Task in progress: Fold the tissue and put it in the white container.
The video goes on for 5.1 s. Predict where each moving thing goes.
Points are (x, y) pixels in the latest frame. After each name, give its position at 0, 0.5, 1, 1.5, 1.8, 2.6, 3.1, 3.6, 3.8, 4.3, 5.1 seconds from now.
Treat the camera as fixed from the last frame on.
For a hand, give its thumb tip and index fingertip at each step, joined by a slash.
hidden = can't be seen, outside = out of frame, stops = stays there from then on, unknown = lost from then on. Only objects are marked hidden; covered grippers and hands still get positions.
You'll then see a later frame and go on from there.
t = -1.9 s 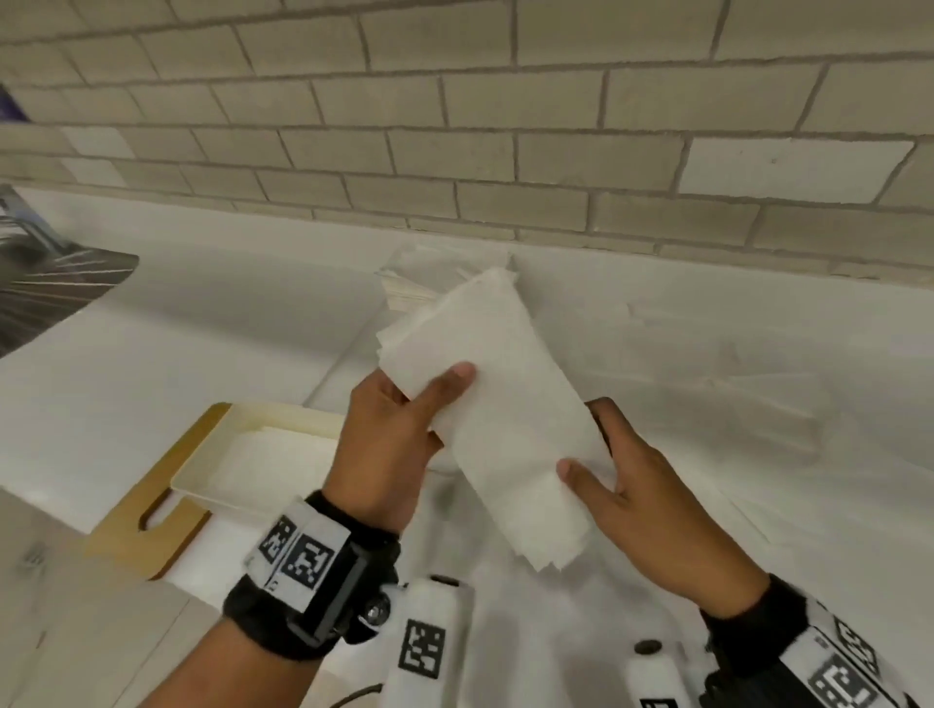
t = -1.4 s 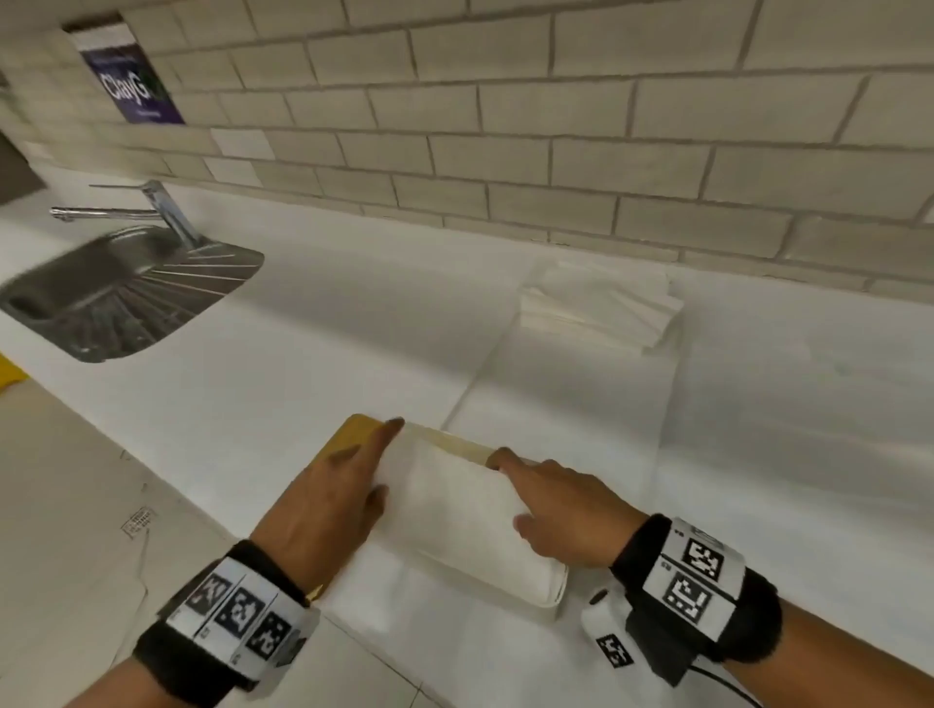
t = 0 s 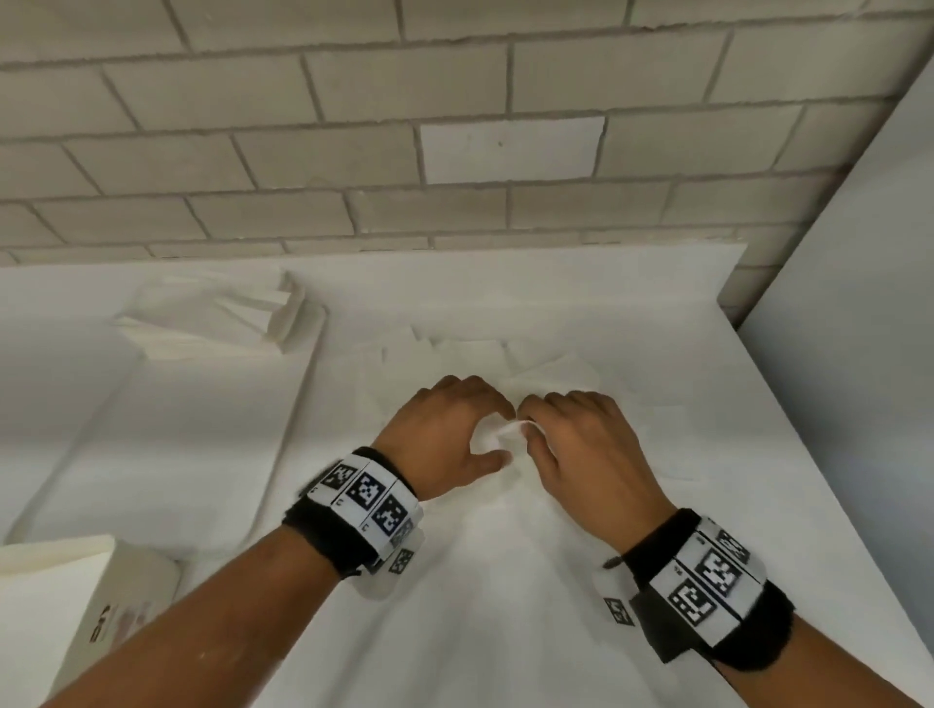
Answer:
white tissue bunch: (505, 435) (431, 354) (416, 464) (524, 482) (502, 483) (463, 461) (545, 573) (400, 481) (434, 498) (511, 501) (463, 544)
left hand: (514, 455)/(515, 413) (414, 386)/(422, 367) (411, 470)/(420, 454) (495, 515)/(520, 453) (490, 447)/(508, 448) (407, 449)/(411, 443) (531, 603)/(535, 571) (355, 447)/(378, 435) (375, 490)/(379, 483) (499, 479)/(499, 443) (434, 499)/(456, 485)
right hand: (531, 433)/(523, 431) (593, 404)/(586, 375) (537, 392)/(521, 365) (547, 444)/(555, 358) (500, 473)/(538, 383) (585, 482)/(578, 461) (562, 574)/(581, 551) (558, 537)/(523, 521) (558, 533)/(569, 528) (550, 430)/(512, 416) (471, 561)/(475, 486)

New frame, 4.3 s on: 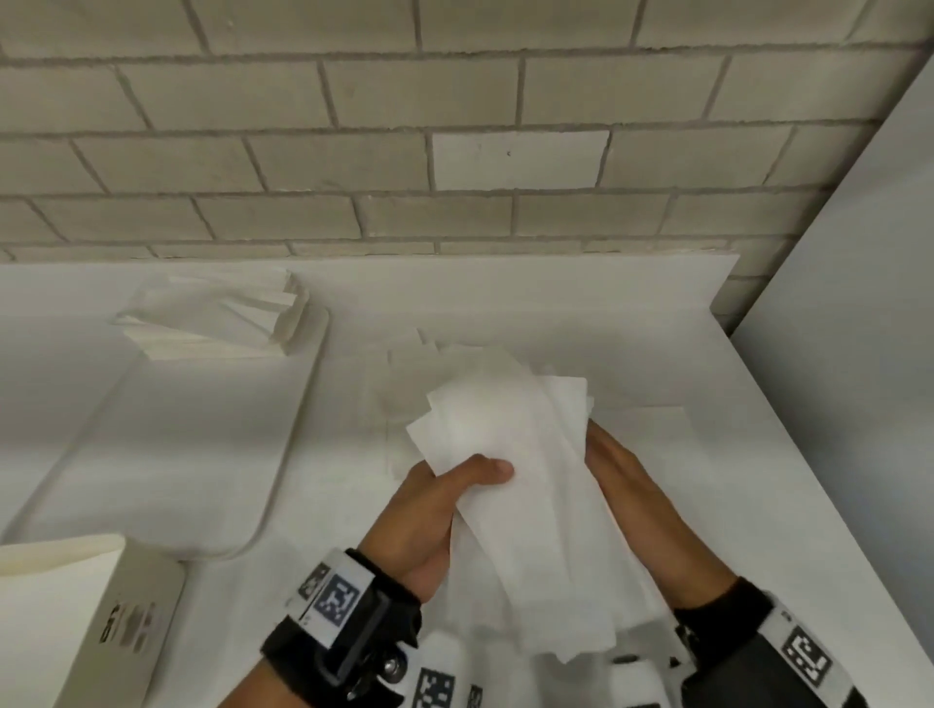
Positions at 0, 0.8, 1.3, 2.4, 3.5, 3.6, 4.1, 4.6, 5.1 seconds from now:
white tissue bunch: (528, 496) (483, 536) (445, 510) (431, 569) (421, 505) (421, 496) (389, 513) (423, 534) (412, 516)
left hand: (516, 475)/(512, 442) (451, 496)/(470, 483) (419, 525)/(434, 499) (285, 487)/(265, 494) (392, 534)/(394, 479) (388, 533)/(390, 481) (378, 523)/(369, 463) (416, 550)/(410, 505) (391, 529)/(407, 537)
right hand: (567, 426)/(529, 414) (488, 556)/(491, 483) (460, 539)/(464, 472) (499, 503)/(497, 466) (448, 530)/(437, 487) (441, 530)/(439, 479) (426, 555)/(417, 508) (418, 575)/(421, 528) (417, 562)/(407, 515)

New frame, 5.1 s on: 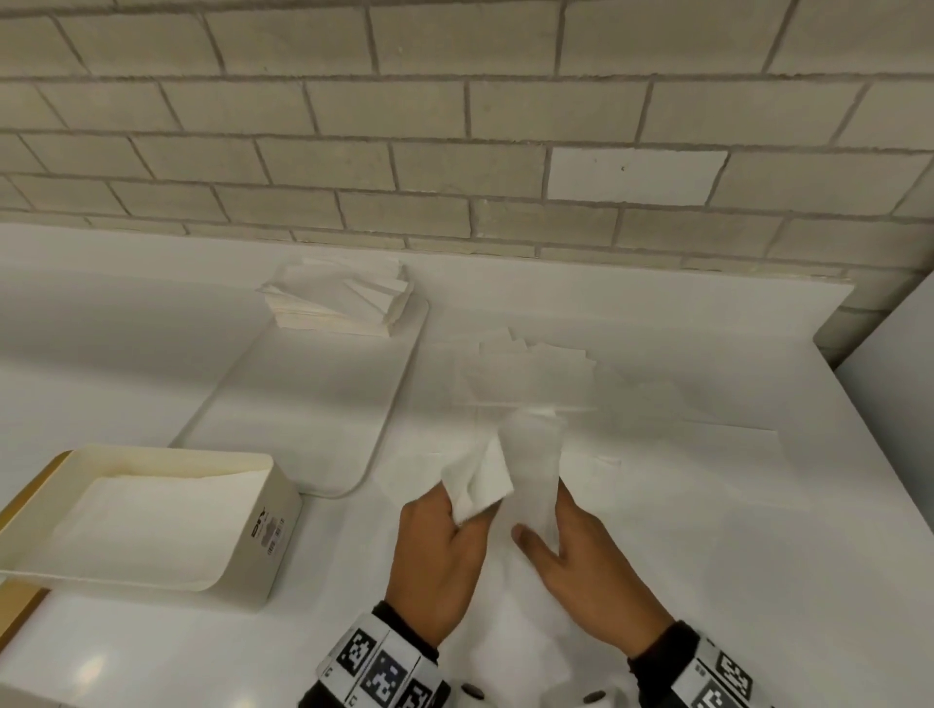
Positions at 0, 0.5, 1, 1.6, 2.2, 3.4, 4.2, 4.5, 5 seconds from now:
white tissue bunch: (514, 479) (218, 414) (160, 528) stops
white tissue bunch: hidden hidden hidden hidden (582, 482) (617, 398) (587, 426) (453, 281) (414, 339)
left hand: (498, 484)/(515, 491) (56, 383)/(43, 342) (39, 528)/(67, 467) (120, 484)/(139, 472) (547, 500)/(563, 467) (601, 292)/(604, 314) (578, 398)/(576, 378) (433, 282)/(440, 272) (373, 311)/(399, 330)
right hand: (513, 521)/(510, 476) (284, 431)/(273, 417) (194, 504)/(174, 473) (206, 543)/(189, 512) (638, 529)/(598, 491) (664, 345)/(664, 323) (624, 364)/(655, 353) (572, 606)/(529, 538) (589, 505)/(595, 518)

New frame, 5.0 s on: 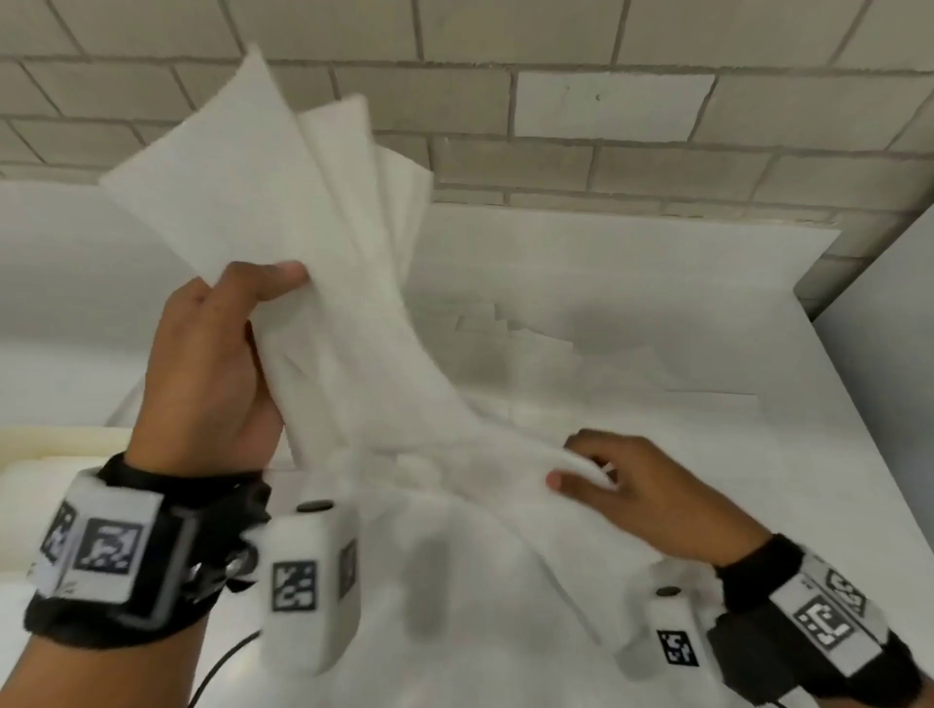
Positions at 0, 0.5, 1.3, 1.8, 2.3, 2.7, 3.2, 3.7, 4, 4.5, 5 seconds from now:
white tissue bunch: (343, 299) (554, 441) (537, 530) (551, 416) (550, 433) (565, 422) (558, 434) (524, 457) (293, 393) (103, 496) (150, 515)
left hand: (286, 267)/(319, 289) (525, 418)/(532, 415) (510, 507)/(526, 469) (508, 449)/(529, 407) (523, 469)/(538, 454) (523, 460)/(530, 438) (534, 456)/(533, 423) (511, 486)/(520, 457) (223, 383)/(225, 335) outside (88, 533)/(75, 491)
right hand: (547, 474)/(554, 486) (568, 444)/(569, 384) (555, 476)/(549, 458) (535, 462)/(544, 399) (532, 477)/(544, 423) (565, 475)/(568, 423) (570, 470)/(568, 440) (534, 510)/(525, 456) (357, 443)/(351, 428) (112, 466)/(85, 430) (190, 526)/(125, 481)

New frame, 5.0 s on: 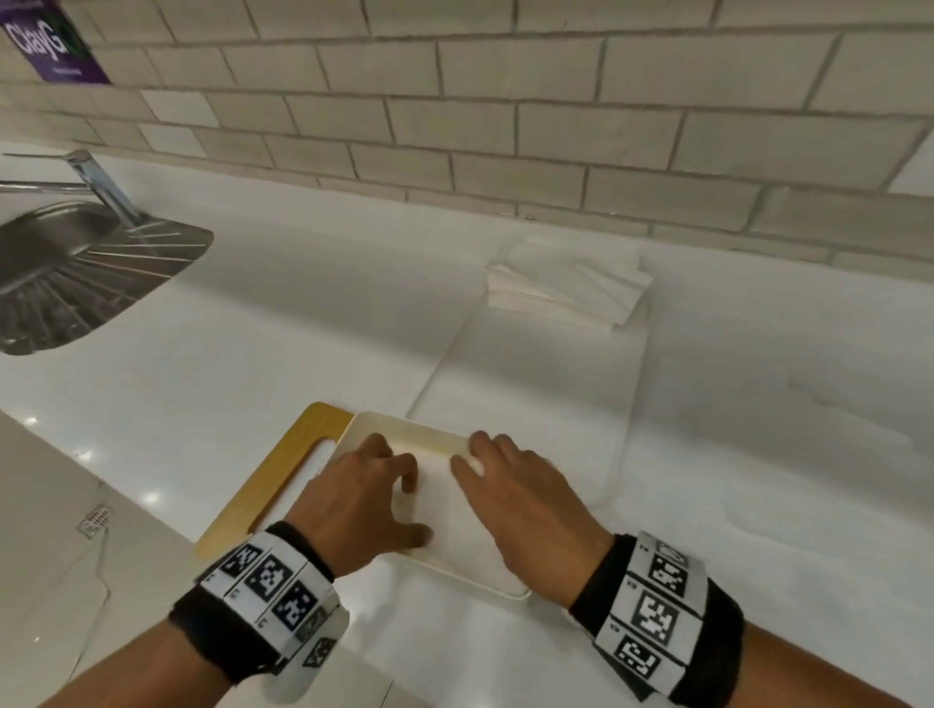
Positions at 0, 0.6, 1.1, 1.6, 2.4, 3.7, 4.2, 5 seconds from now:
white tissue bunch: (445, 514) (403, 494) stops
white tissue bunch: hidden (857, 471) outside outside outside (826, 504) (810, 466) (892, 400)
left hand: (439, 529)/(420, 484) (557, 430)/(506, 399) (836, 439)/(840, 410) (819, 404)/(802, 399) outside (834, 490)/(810, 464) (831, 463)/(808, 436) outside
right hand: (527, 550)/(472, 488) (852, 501)/(827, 475) outside outside outside (847, 488)/(839, 494) (883, 518)/(847, 486) outside

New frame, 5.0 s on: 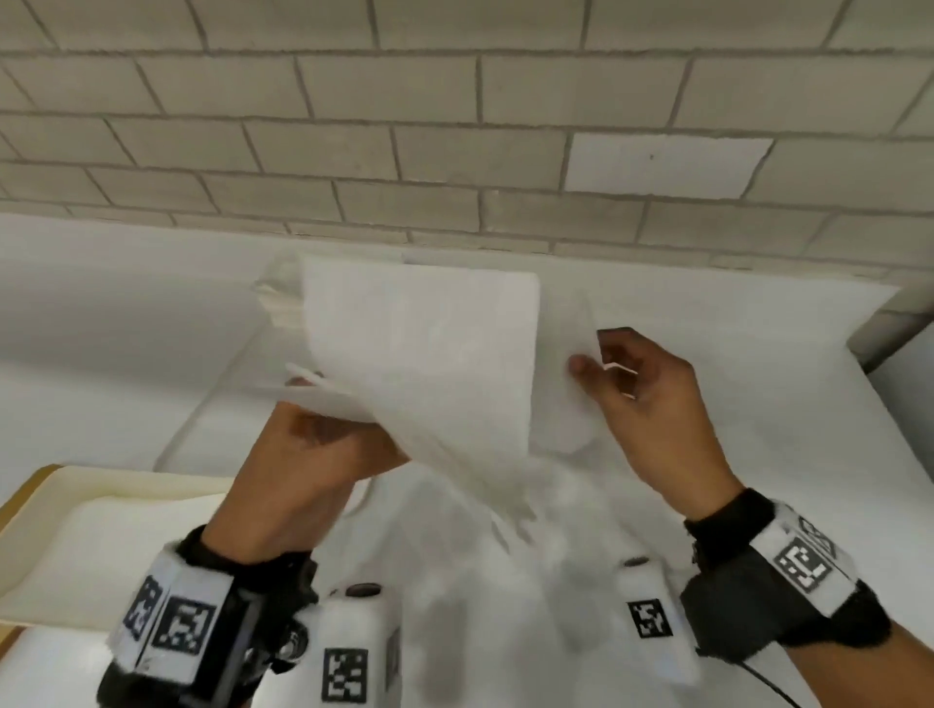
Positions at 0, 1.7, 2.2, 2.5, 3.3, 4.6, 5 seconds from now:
white tissue bunch: (430, 380) (573, 525) (535, 565) (493, 547) (516, 521) (102, 550) (134, 565)
left hand: (438, 452)/(439, 388) (550, 527)/(549, 453) (509, 499)/(519, 493) (473, 514)/(477, 467) (507, 539)/(513, 520) (26, 530)/(2, 457) (111, 564)/(105, 540)
right hand: (575, 359)/(569, 352) (645, 438)/(585, 458) (549, 515)/(532, 466) (506, 544)/(512, 484) (523, 557)/(514, 524) (202, 500)/(171, 480) (212, 544)/(172, 510)

